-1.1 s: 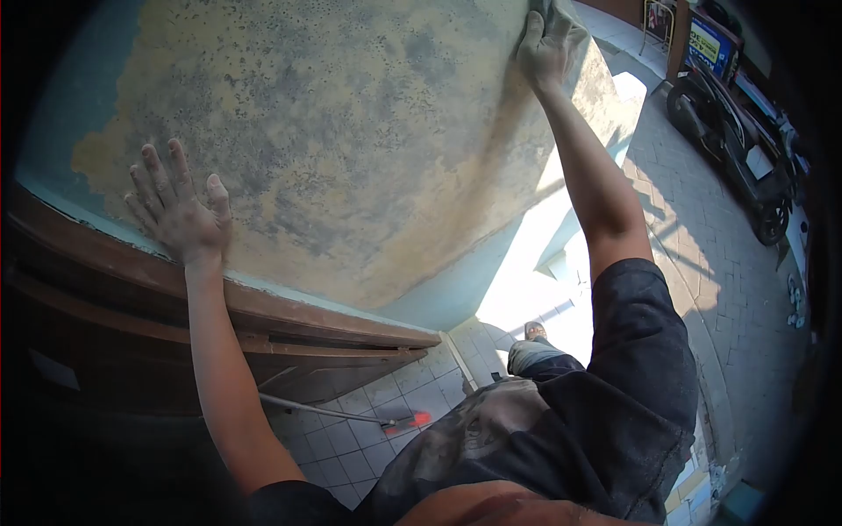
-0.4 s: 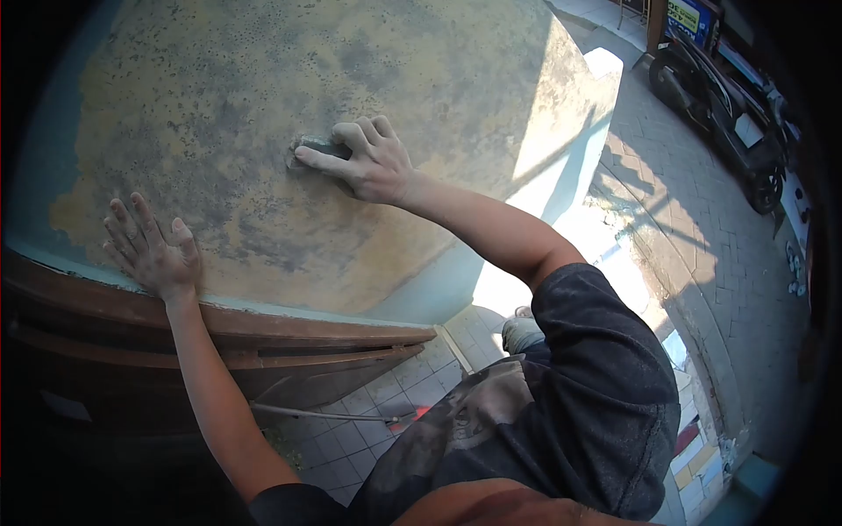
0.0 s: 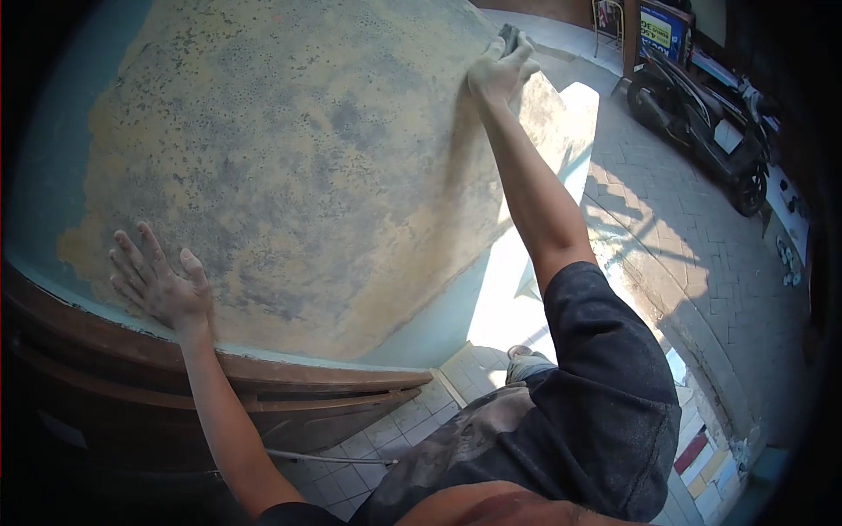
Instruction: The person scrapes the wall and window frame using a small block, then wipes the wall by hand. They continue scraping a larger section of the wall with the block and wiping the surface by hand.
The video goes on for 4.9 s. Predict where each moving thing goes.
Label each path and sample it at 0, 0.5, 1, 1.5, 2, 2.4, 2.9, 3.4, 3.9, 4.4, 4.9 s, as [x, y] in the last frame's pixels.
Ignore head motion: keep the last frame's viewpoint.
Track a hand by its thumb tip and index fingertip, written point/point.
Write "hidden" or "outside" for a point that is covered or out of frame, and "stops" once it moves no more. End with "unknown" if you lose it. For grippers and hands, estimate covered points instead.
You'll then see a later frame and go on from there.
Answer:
dark rectangular sanding block: [509, 41] [531, 56] [556, 107] [570, 107] [571, 110] [516, 114] [472, 269] [671, 377] [600, 246] [548, 180] [574, 193]
right hand: [496, 41]/[523, 41] [525, 55]/[541, 61] [546, 98]/[564, 107] [559, 103]/[571, 103] [560, 110]/[572, 107] [510, 118]/[524, 101] [467, 280]/[462, 255] [660, 360]/[672, 364] [597, 237]/[613, 227] [548, 160]/[537, 160] [572, 166]/[565, 177]

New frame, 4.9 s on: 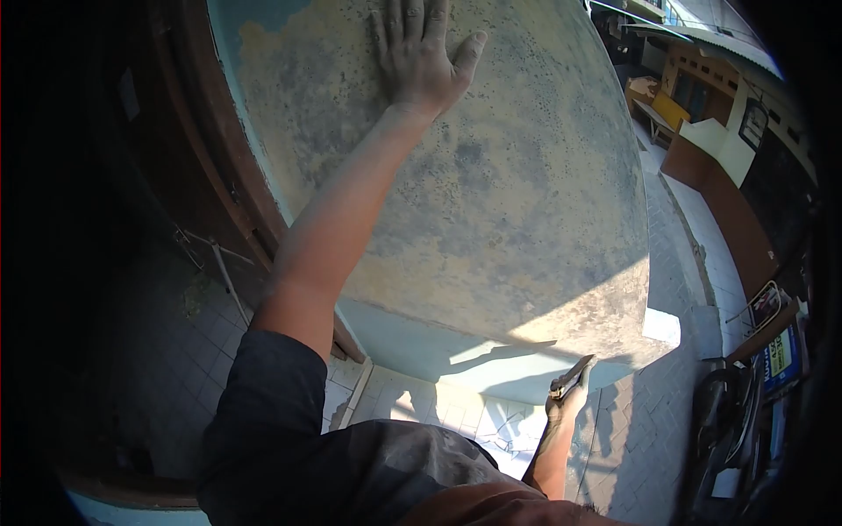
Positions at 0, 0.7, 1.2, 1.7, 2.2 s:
dark rectangular sanding block: [570, 379] [510, 371] [299, 356] [261, 335] [268, 330]
left hand: [485, 44]/outside [310, 419]/[300, 420] [276, 350]/[294, 338] [250, 327]/[262, 314] [254, 320]/[270, 311]
right hand: [591, 362]/[579, 362] [530, 366]/[515, 356] [309, 340]/[293, 351] [270, 343]/[275, 334] [273, 350]/[280, 331]

